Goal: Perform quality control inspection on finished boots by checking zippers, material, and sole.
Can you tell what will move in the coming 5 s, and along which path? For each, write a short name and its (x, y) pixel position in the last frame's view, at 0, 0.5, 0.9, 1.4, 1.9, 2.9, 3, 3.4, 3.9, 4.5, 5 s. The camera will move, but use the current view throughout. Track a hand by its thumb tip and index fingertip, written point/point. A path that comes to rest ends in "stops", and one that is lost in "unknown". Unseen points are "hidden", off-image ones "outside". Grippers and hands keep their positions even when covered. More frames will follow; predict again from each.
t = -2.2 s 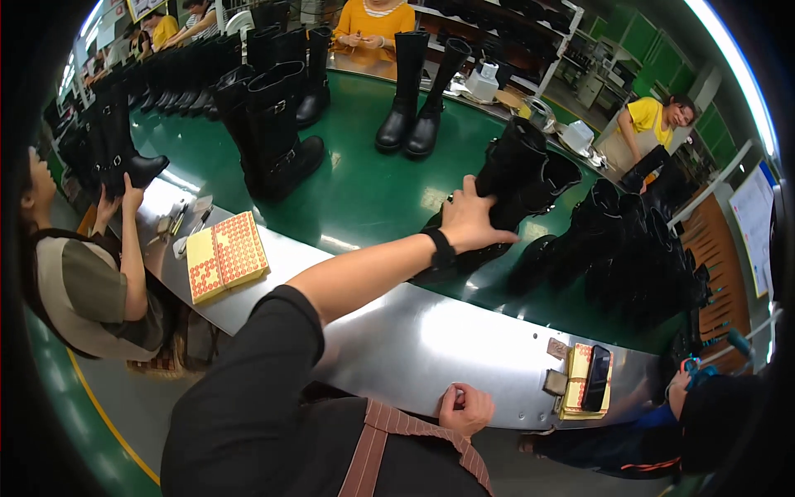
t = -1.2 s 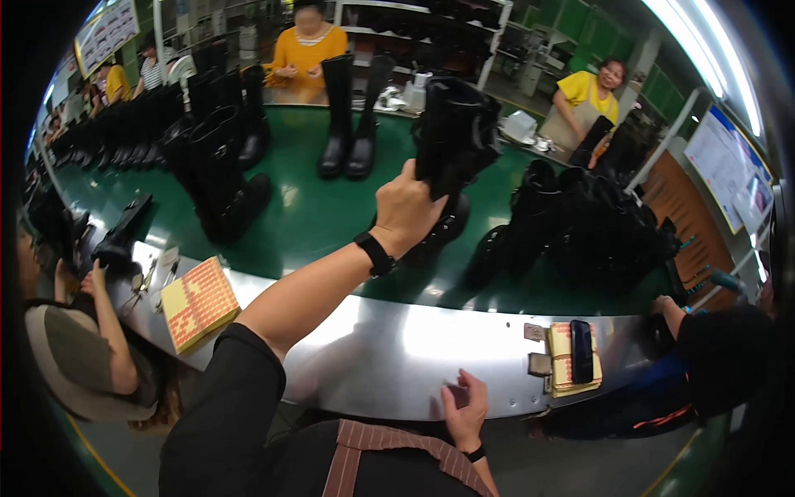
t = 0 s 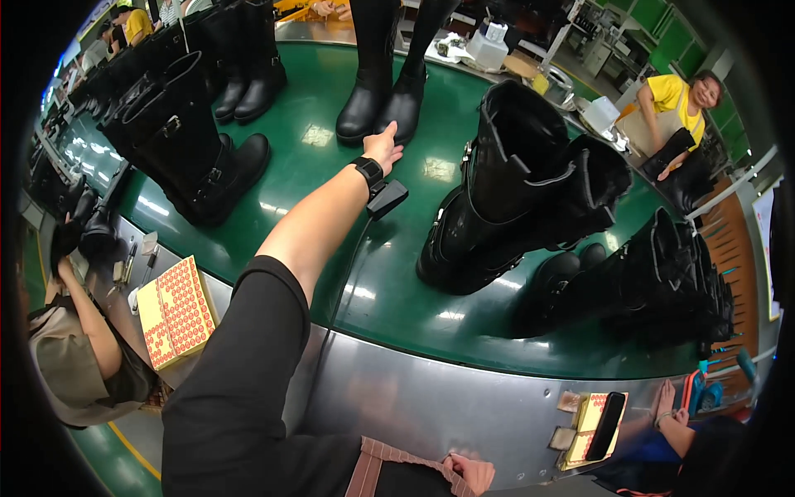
black tall boot with ankle strap: (412, 68) (405, 90) (392, 232) (435, 249) (186, 484) outside outside outside outside outside hidden
brown rubber cleaning block: (562, 437) (562, 437) (562, 437) (562, 437) (556, 425) outside outside outside (397, 496) outside (346, 489)
left hand: (396, 123)/(385, 132) (392, 126)/(385, 136) (330, 224)/(333, 228) (326, 215)/(337, 224) (186, 313)/(224, 302) (282, 458)/(321, 464) (288, 461)/(323, 467) (299, 459)/(332, 468) (297, 464)/(332, 475) (295, 456)/(333, 467) (280, 435)/(324, 450)
right hand: (448, 460)/(453, 451) (451, 457)/(456, 450) (454, 453)/(455, 451) (481, 465)/(487, 460) (546, 435)/(565, 413) outside outside outside (379, 494)/(382, 494) outside (360, 490)/(370, 482)

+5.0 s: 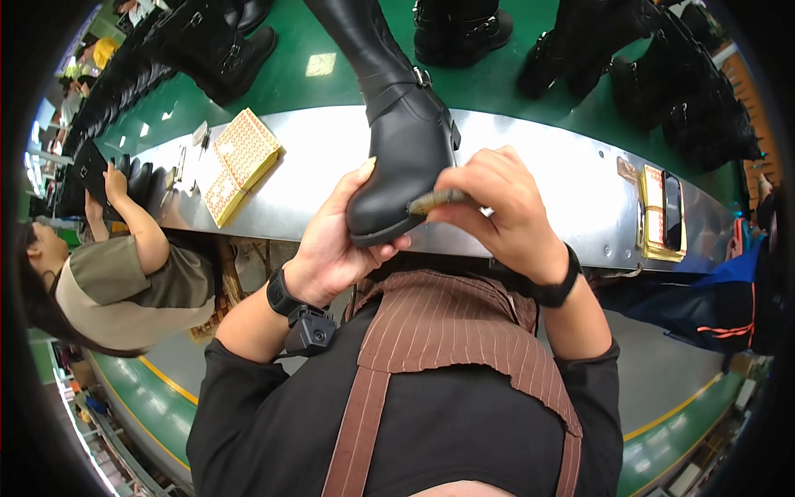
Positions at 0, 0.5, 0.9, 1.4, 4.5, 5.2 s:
black quilted tall boot: (443, 27) (443, 27) (443, 27) (443, 27) (399, 60) (427, 71)
black quilted tall boot: (484, 25) (484, 25) (484, 25) (484, 25) (647, 124) (647, 156)
black tall boot with ankle strap: (395, 106) (363, 83) (363, 86) (330, 55) outside outside
brown rubber cleaning block: (437, 201) (587, 197) (587, 203) (589, 203) hidden hidden
left hand: (358, 163)/(406, 182) (348, 149)/(361, 138) (354, 174)/(340, 148) (353, 187)/(319, 138) (396, 129)/(401, 88) (368, 222)/(385, 168)
right hand: (453, 204)/(462, 181) (582, 191)/(595, 196) (595, 197)/(610, 182) (556, 231)/(561, 232) (605, 189)/(609, 169) (586, 271)/(615, 255)

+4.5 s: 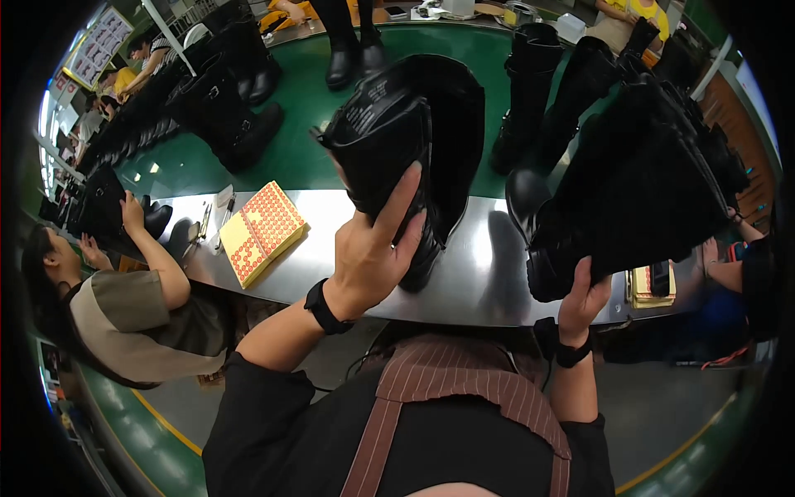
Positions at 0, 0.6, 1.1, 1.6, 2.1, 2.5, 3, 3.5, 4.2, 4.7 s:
black quilted tall boot: (410, 162) (444, 188) (422, 286) (404, 185) (403, 183) (371, 188) (397, 193) (395, 187) (399, 185) (410, 174)
black quilted tall boot: (615, 199) (610, 230) stops
left hand: (407, 221)/(412, 189) (391, 304)/(404, 269) (347, 413)/(380, 389) (414, 296)/(408, 242) (420, 281)/(418, 257) (422, 284)/(420, 253) (416, 285)/(414, 259) (417, 285)/(413, 259) (383, 283)/(275, 230) (411, 202)/(419, 145)
right hand: (583, 259)/(587, 239) (567, 330)/(592, 314) (481, 226)/(472, 221) (449, 267)/(451, 264) (436, 263)/(438, 282) (443, 261)/(443, 282) (438, 268)/(438, 285) (446, 260)/(440, 283) (440, 240)/(438, 262) (443, 244)/(439, 263)

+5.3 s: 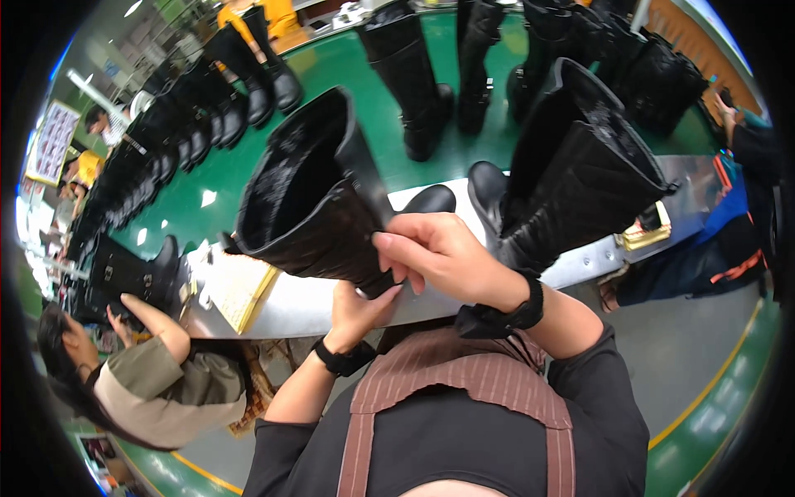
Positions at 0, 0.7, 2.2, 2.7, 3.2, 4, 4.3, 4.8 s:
black quilted tall boot: (329, 205) (275, 217) stops
black quilted tall boot: (571, 174) (571, 174) (557, 178) (545, 181) (556, 174) (543, 168) (539, 172) (526, 175)
left hand: (401, 293)/(379, 262) (332, 292)/(305, 282) (491, 261)/(483, 271) (498, 242)/(475, 286) (525, 240)/(464, 301) (503, 220)/(477, 192) (511, 197)/(508, 231) (469, 197)/(485, 229)
right hand: (378, 238)/(389, 268) (625, 224)/(619, 160) (525, 277)/(539, 236) (504, 272)/(509, 248) (494, 279)/(502, 243) (494, 279)/(499, 248) stops

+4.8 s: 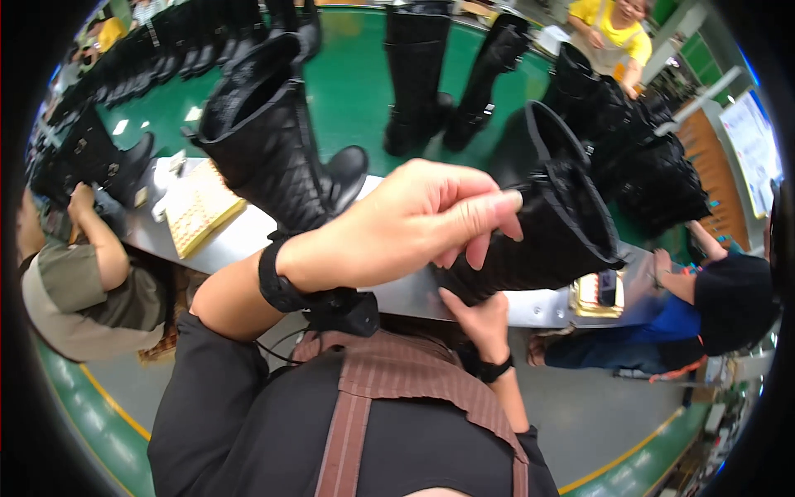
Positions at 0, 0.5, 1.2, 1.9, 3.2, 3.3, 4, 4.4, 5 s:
black quilted tall boot: (276, 147) (280, 152) (315, 188) (311, 203) (322, 212) (322, 211) (294, 205) (298, 201) (317, 171)
black quilted tall boot: (540, 217) (509, 214) (538, 253) (521, 234) (521, 234) (521, 234) (521, 234) (518, 229) (475, 199)
left hand: (498, 216)/(492, 249) (317, 241)/(304, 203) (374, 239)/(388, 215) (362, 257)/(369, 231) (385, 282)/(397, 253) (381, 279)/(392, 247) (336, 248)/(336, 224) (345, 245)/(344, 222) (375, 258)/(367, 242)
right hand: (447, 294)/(462, 272) (446, 285)/(456, 259) (482, 281)/(459, 260) (470, 278)/(465, 286) (443, 284)/(452, 278) (479, 276)/(488, 274) (518, 277)/(501, 280) (507, 250)/(510, 251) (471, 249)/(469, 245)

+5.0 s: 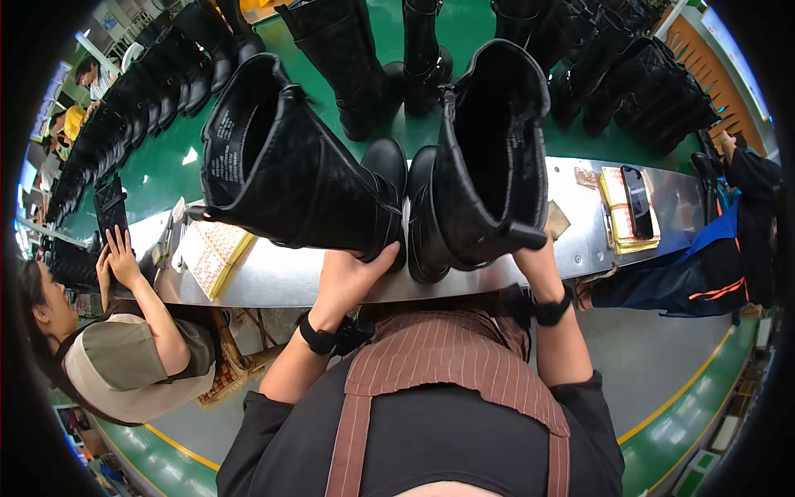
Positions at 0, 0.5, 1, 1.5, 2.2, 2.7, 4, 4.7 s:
black quilted tall boot: (311, 180) (294, 272) (416, 282) (373, 292) (293, 311) (296, 378) (380, 141) (387, 96)
black quilted tall boot: (478, 168) (400, 286) (525, 291) (523, 270) (541, 208) (541, 208) (479, 295) (523, 97)
left hand: (395, 250)/(383, 235) (394, 318)/(391, 278) (375, 196)/(382, 169) (361, 196)/(386, 178) (379, 223)/(411, 207) (353, 278)/(393, 260) (374, 203)/(408, 198) (349, 200)/(394, 185)
right hand: (492, 215)/(489, 211) (458, 226)/(465, 188) (491, 216)/(461, 207) (488, 228)/(500, 194) (507, 307)/(503, 295) (417, 280)/(429, 212) (506, 204)/(470, 199) (549, 222)/(516, 198)

